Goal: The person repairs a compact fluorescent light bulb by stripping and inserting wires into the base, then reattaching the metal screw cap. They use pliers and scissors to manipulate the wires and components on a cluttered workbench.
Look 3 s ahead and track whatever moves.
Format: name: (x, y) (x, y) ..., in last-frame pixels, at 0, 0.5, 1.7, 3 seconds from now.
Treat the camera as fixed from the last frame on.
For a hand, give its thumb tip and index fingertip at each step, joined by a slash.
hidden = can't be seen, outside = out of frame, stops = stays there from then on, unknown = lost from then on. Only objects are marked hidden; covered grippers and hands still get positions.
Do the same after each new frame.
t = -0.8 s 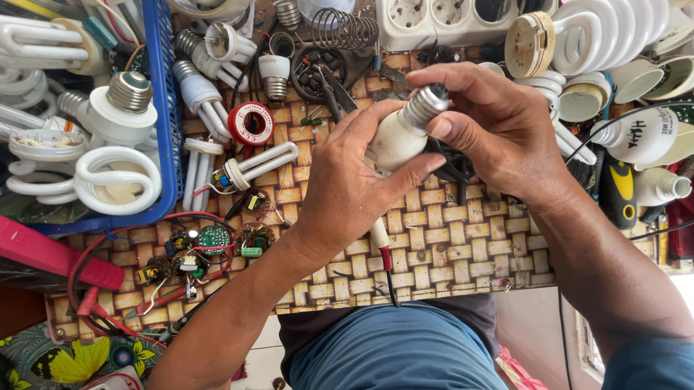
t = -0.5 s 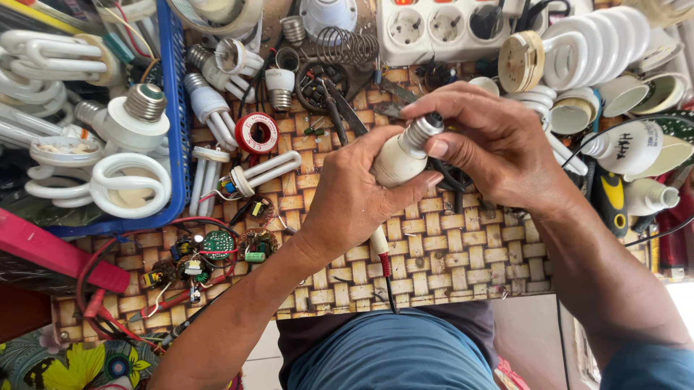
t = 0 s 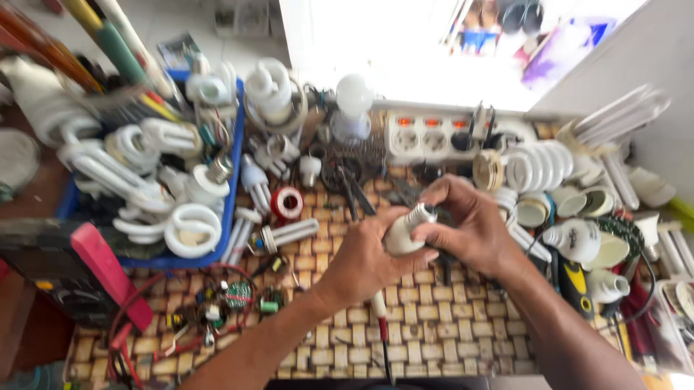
white compact fluorescent bulb with metal screw cap: (407, 232) (403, 233) (409, 264) (393, 234)
left hand: (436, 257)/(423, 217) (436, 261)/(418, 220) (428, 305)/(436, 273) (415, 253)/(408, 228)
right hand: (417, 230)/(421, 198) (433, 234)/(417, 193) (425, 258)/(404, 234) (402, 243)/(395, 214)

